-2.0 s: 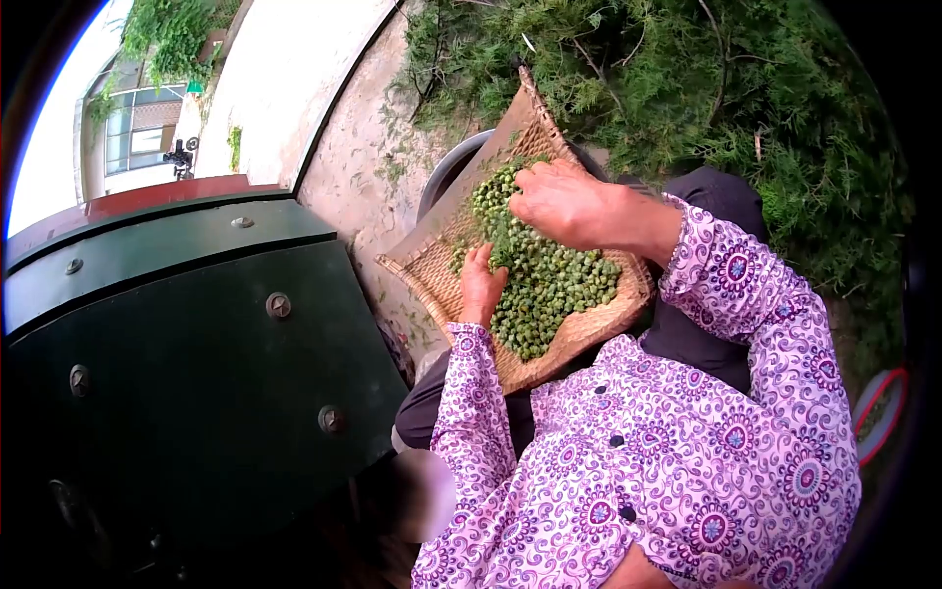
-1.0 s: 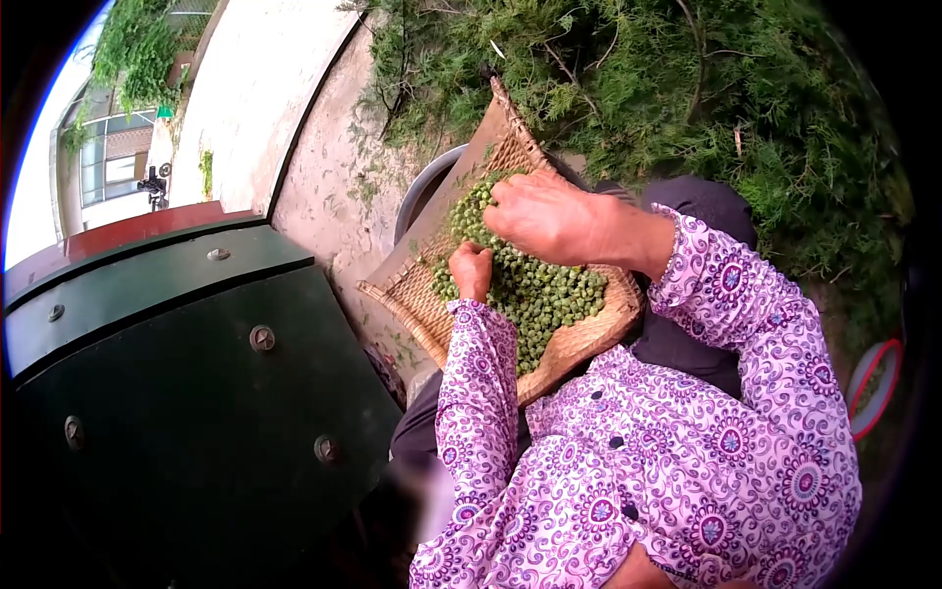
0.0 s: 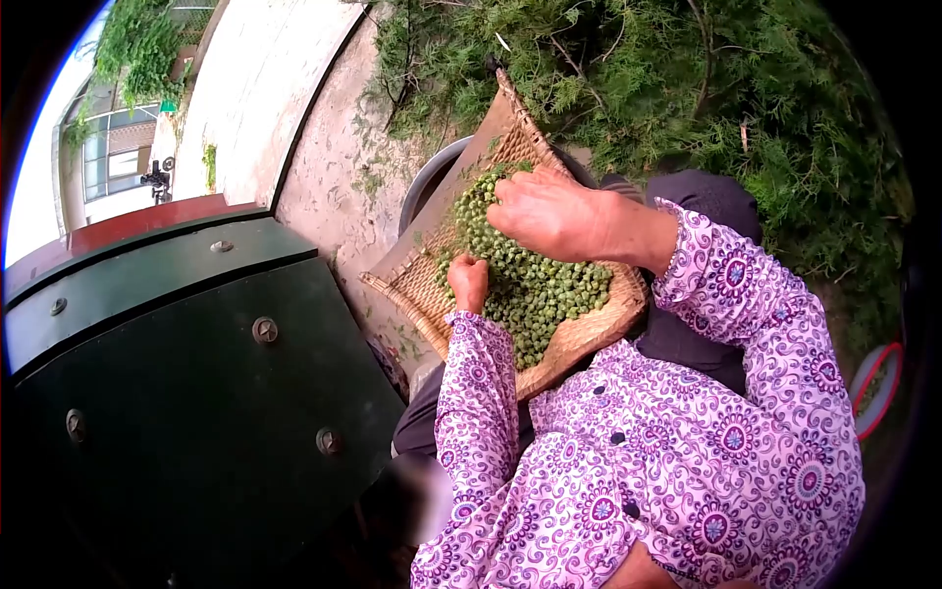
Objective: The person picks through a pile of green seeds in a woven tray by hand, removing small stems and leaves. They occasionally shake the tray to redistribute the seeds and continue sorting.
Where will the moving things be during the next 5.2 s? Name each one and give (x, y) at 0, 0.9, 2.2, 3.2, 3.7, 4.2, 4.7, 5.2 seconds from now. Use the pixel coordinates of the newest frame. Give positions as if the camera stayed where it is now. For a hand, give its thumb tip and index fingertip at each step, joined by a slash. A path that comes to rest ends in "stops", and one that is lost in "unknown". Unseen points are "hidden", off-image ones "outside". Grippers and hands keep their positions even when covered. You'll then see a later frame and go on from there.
left hand: (481, 263)/(477, 266) (516, 283)/(501, 281) (484, 330)/(481, 327) (509, 335)/(510, 331) (508, 325)/(499, 308) (453, 312)/(440, 282) (333, 325)/(341, 315) (383, 325)/(385, 310)
right hand: (520, 226)/(522, 223) (525, 233)/(524, 229) (503, 335)/(493, 320) (503, 342)/(506, 337) (489, 318)/(490, 312) (511, 216)/(503, 209) (534, 319)/(534, 300) (493, 312)/(500, 310)

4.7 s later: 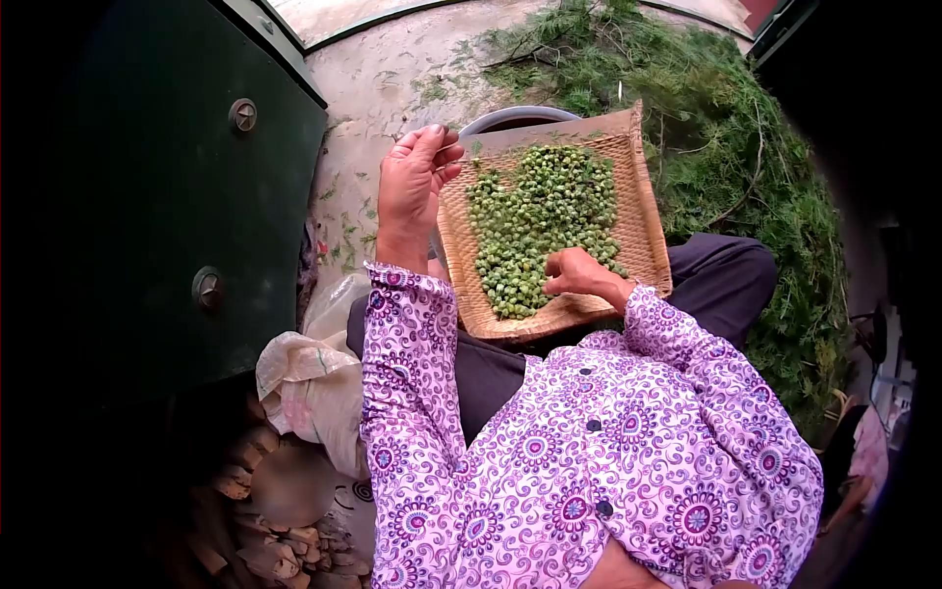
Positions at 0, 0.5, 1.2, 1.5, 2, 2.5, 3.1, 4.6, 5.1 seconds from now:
left hand: (432, 128)/(443, 128) (486, 171)/(483, 164) (529, 228)/(527, 190) (453, 164)/(449, 149) (474, 158)/(471, 146) (489, 155)/(480, 145) (492, 160)/(488, 152) (562, 213)/(556, 213) (545, 275)/(546, 262)
right hand: (549, 287)/(552, 273) (543, 251)/(549, 253) (699, 157)/(689, 160) (565, 189)/(585, 158) (519, 240)/(524, 211) (563, 290)/(563, 279) (587, 231)/(585, 226) (570, 199)/(565, 202) (595, 215)/(593, 215)

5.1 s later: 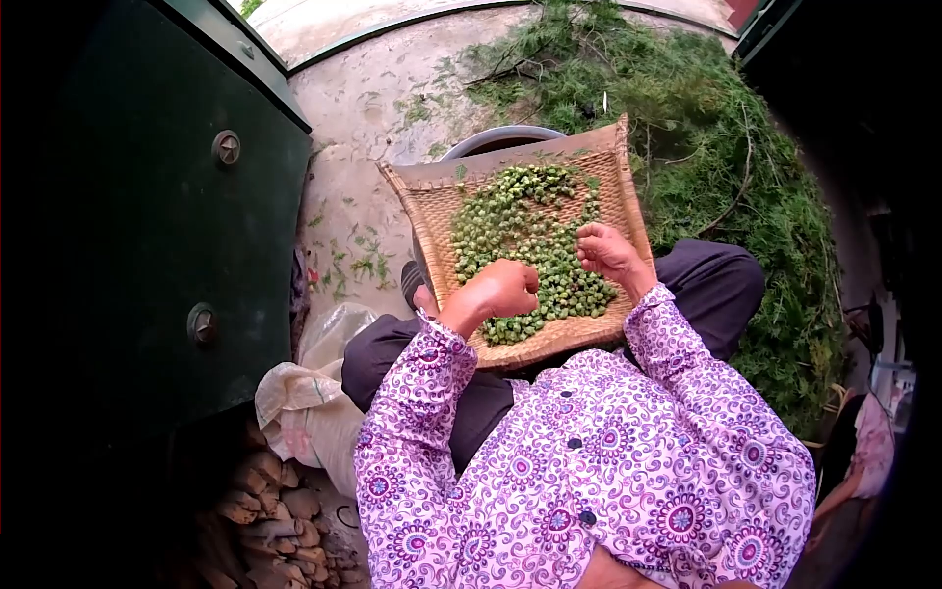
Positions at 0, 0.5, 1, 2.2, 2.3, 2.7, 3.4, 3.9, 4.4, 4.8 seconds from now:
left hand: (531, 303)/(531, 289) (535, 281)/(529, 263) (552, 259)/(539, 237) (386, 165)/(400, 158) (380, 169)/(395, 164) (394, 172)/(407, 169) (410, 179)/(420, 176) (414, 182)/(424, 179) (427, 184)/(435, 184) (433, 189)/(440, 189)
right hand: (579, 237)/(578, 236) (552, 266)/(560, 268) (593, 248)/(592, 242) (580, 235)/(579, 219) (568, 238)/(565, 227) (572, 240)/(577, 238) (512, 269)/(505, 265) (521, 264)/(526, 266) (506, 316)/(506, 315) (506, 311)/(508, 311)

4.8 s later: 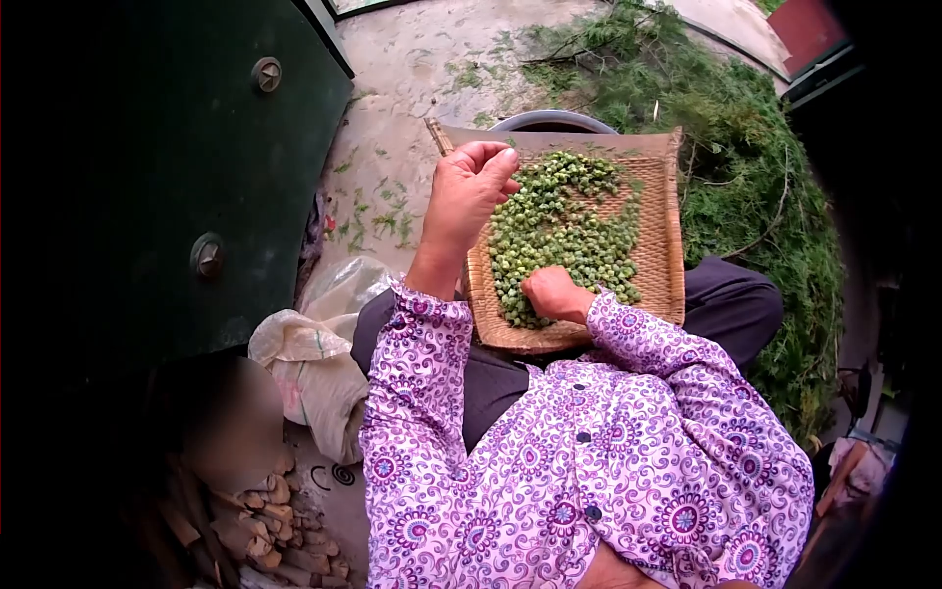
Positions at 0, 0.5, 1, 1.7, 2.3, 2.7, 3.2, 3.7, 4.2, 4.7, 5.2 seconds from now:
pile of green seeds: (556, 239) (556, 239) (556, 239) (556, 239) (556, 239) (556, 239) (556, 239) (559, 235) (564, 241) (572, 239) (586, 244)
small green leafy sprig: hidden (585, 261) (591, 259) (611, 248) hidden hidden hidden hidden hidden hidden hidden
left hand: (512, 153)/(516, 155) (585, 235)/(579, 220) (582, 251)/(587, 243) (599, 260)/(603, 244) (557, 293)/(569, 269) (560, 290)/(561, 275) (559, 294)/(561, 277) (552, 292)/(552, 276) (531, 251)/(527, 221) (469, 242)/(458, 238) (467, 245)/(466, 236)
right hand: (536, 296)/(537, 297) (587, 274)/(595, 280) (596, 277)/(595, 279) (626, 238)/(617, 235) (720, 215)/(727, 211) (627, 226)/(629, 203) (600, 249)/(599, 230) (583, 186)/(585, 152) (582, 246)/(576, 208) (670, 227)/(679, 217) (681, 243)/(691, 233)

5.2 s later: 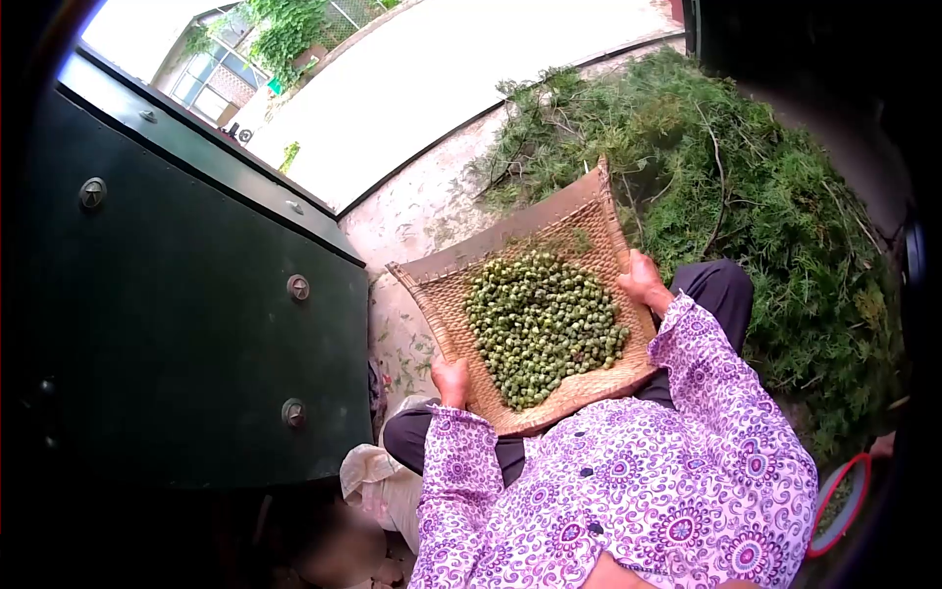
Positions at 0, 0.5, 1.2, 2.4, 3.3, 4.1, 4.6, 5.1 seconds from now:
woven winnowing tray: (530, 312) (538, 294) (542, 290) (525, 280) (520, 292) (532, 328) stops
pile of green seeds: (540, 324) (542, 299) (542, 297) (506, 277) (495, 290) (510, 325) stops
left hand: (461, 362)/(460, 356) (467, 347)/(463, 343) (470, 349)/(465, 343) (454, 340)/(449, 332) (452, 349)/(448, 344) (466, 368)/(461, 367) stops
right hand: (621, 276)/(628, 261) (631, 263)/(639, 251) (637, 263)/(647, 251) (632, 249)/(640, 239) (621, 262)/(629, 249) (623, 287)/(632, 275) (620, 282)/(627, 271) (618, 273)/(625, 263)

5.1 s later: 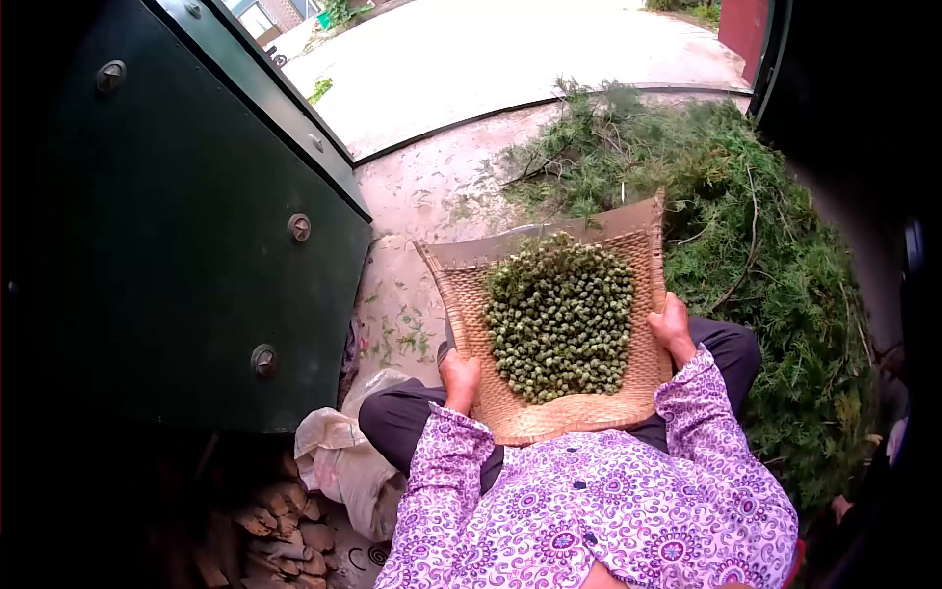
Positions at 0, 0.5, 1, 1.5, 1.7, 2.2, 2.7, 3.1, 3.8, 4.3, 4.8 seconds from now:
pile of green seeds: (559, 317) (558, 315) (551, 308) (553, 303) (553, 318) (551, 316) (554, 313) (551, 308) (549, 334) stops
left hand: (471, 354)/(464, 351) (470, 349)/(463, 347) (469, 345)/(461, 344) (465, 346)/(459, 344) (466, 355)/(461, 352) (464, 352)/(457, 349) (466, 354)/(460, 351) (462, 344)/(454, 343) (466, 350)/(460, 348) (443, 288)/(424, 268) (444, 281)/(433, 268)
right hand: (653, 302)/(661, 294) (652, 310)/(661, 301) (652, 308)/(658, 298) (648, 302)/(656, 294) (650, 312)/(658, 304) (649, 315)/(655, 308) (651, 317)/(658, 310) (643, 302)/(652, 295) (626, 314)/(637, 306) (576, 318)/(572, 299) (564, 340)/(564, 338)

